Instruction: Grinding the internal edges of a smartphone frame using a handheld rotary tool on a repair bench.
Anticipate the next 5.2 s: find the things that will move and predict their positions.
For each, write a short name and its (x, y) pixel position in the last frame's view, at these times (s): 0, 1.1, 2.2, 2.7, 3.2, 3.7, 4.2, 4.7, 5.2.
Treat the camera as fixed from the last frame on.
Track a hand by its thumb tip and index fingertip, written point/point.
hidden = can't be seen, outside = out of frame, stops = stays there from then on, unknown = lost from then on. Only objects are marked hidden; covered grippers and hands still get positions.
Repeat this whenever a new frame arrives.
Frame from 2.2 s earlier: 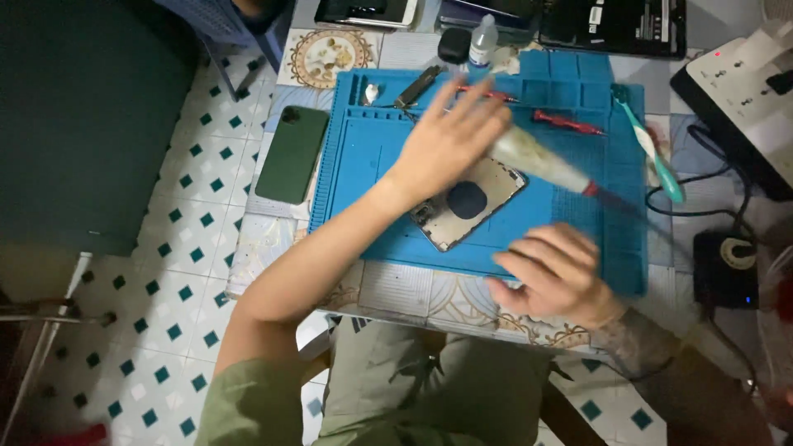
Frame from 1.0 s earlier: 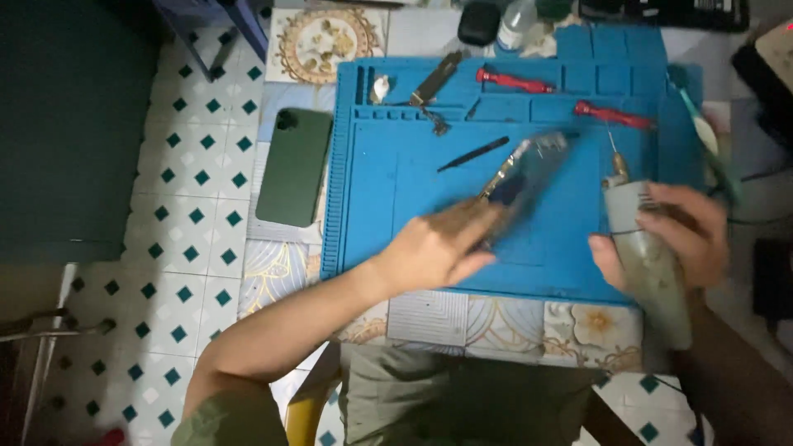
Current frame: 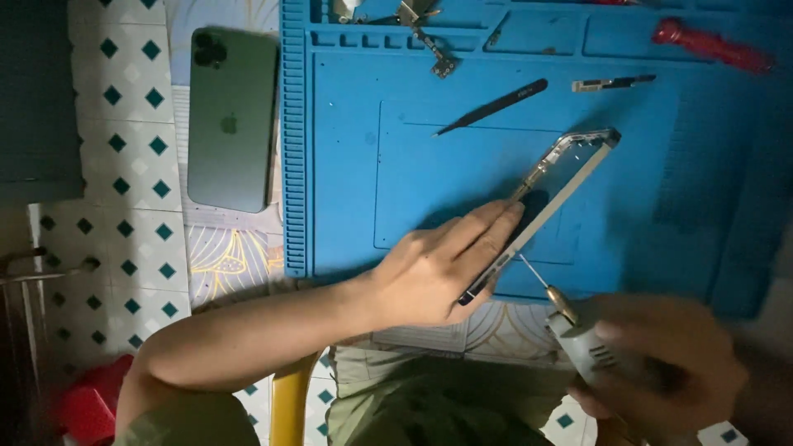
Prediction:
grey handheld rotary tool: (616, 385) (616, 384) (602, 386) (613, 376) (592, 394) (599, 385) (603, 383) stops
left hand: (489, 265)/(517, 214) (496, 277)/(512, 211) (491, 273)/(510, 211) (495, 277)/(512, 211) stops
right hand: (573, 383)/(602, 341) (603, 391)/(610, 334) (566, 393)/(574, 380) (591, 376)/(604, 346) (567, 397)/(577, 382) (581, 387)/(584, 344) (583, 383)/(593, 344) (592, 376)/(602, 332) (581, 385)/(592, 348)

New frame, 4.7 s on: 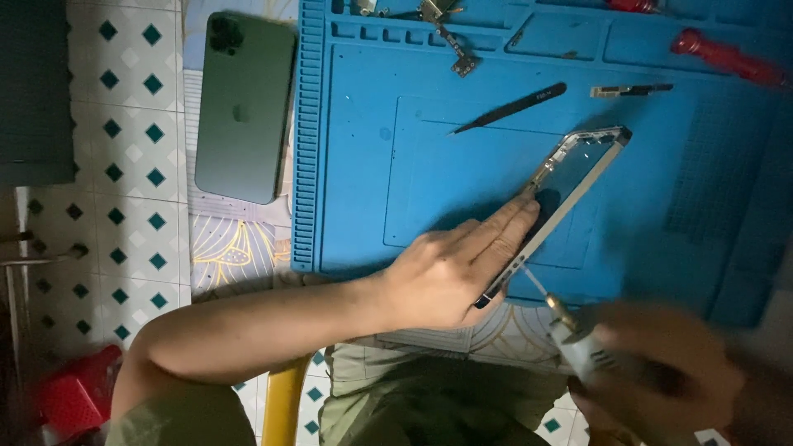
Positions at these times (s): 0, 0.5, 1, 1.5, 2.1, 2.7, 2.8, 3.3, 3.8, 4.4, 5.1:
grey handheld rotary tool: (615, 385) (614, 385) (614, 386) (612, 384) (598, 400) (591, 404) (595, 401) (587, 407) (589, 404) (590, 404) (599, 398)
right hand: (598, 380)/(611, 336) (588, 388)/(602, 352) (582, 388)/(599, 358) (581, 392)/(592, 368) (566, 403)/(583, 364) (557, 409)/(571, 399) (558, 405)/(573, 400) (555, 407)/(570, 393) (553, 409)/(565, 405) (557, 403)/(573, 379) (562, 409)/(577, 400)

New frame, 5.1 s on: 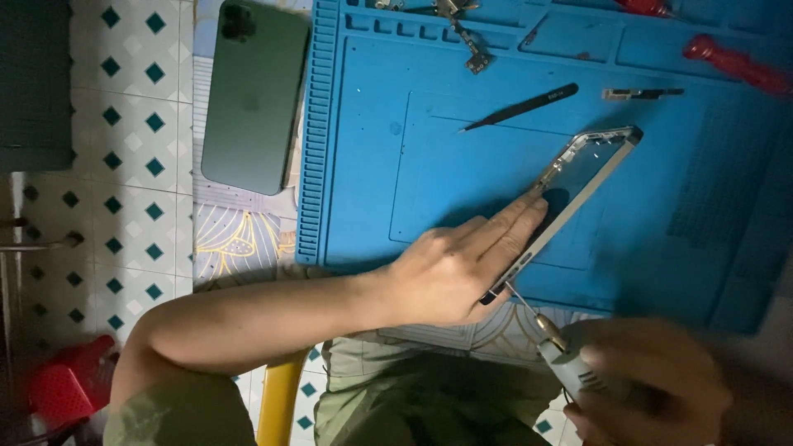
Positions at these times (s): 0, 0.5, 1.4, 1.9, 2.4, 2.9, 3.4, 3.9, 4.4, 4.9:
grey handheld rotary tool: (601, 399) (600, 403) (621, 398) (645, 382) (689, 364) (757, 340) (741, 331) (715, 344) stops
empty smartphone frame: (558, 211) (557, 210) (549, 207) (541, 223) (545, 224) (536, 277) (503, 271) stops
left hand: (520, 281)/(539, 212) (518, 278)/(538, 209) (508, 269)/(529, 200) (542, 337)/(577, 243) (535, 266)/(587, 207) (534, 290)/(513, 269) (479, 266)/(492, 276) (485, 267)/(487, 276) stops
right hand: (564, 409)/(578, 400) (565, 413)/(578, 404) (618, 404)/(613, 348) (632, 383)/(663, 324) (620, 358)/(679, 333) (669, 351)/(740, 302) (703, 378)/(698, 301) (686, 384)/(688, 310) (679, 384)/(682, 307) (674, 383)/(682, 309)

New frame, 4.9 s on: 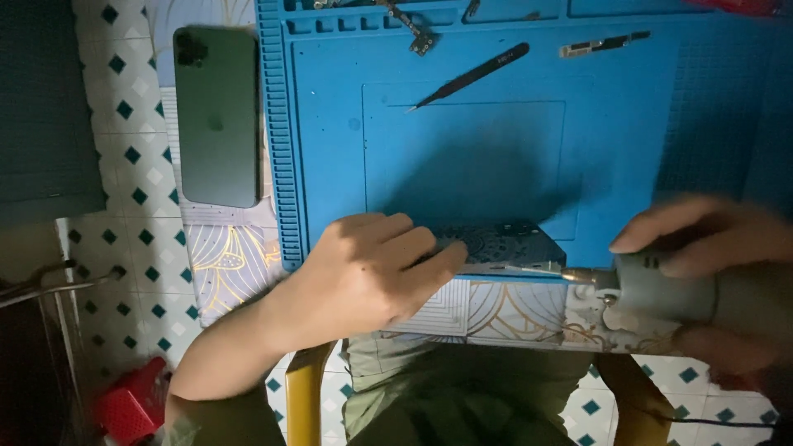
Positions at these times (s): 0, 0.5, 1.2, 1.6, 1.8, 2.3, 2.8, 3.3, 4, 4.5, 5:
grey handheld rotary tool: (709, 295) (710, 295) (710, 296) (711, 295) (711, 295) (711, 295) (734, 276) (670, 249) (682, 234) (664, 233) (653, 235)
empty smartphone frame: (463, 248) (462, 249) (460, 249) (459, 250) (460, 250) (460, 251) (458, 249) (499, 255) (512, 263) (487, 266) (517, 278)
left hand: (444, 244)/(446, 258) (437, 240)/(442, 261) (450, 249)/(441, 262) (447, 249)/(441, 262) (440, 247)/(442, 262) (451, 251)/(444, 263) (439, 247)/(445, 261) (473, 258)/(484, 259) (529, 314)/(613, 189) (537, 272)/(588, 188) (454, 334)/(492, 295)
right hand: (672, 344)/(665, 264) (674, 344)/(664, 267) (677, 349)/(664, 266) (673, 347)/(662, 264) (677, 344)/(662, 264) (664, 348)/(659, 266) (687, 335)/(686, 247) (571, 238)/(634, 197) (580, 221)/(645, 171) (578, 210)/(636, 178) (581, 219)/(620, 194)

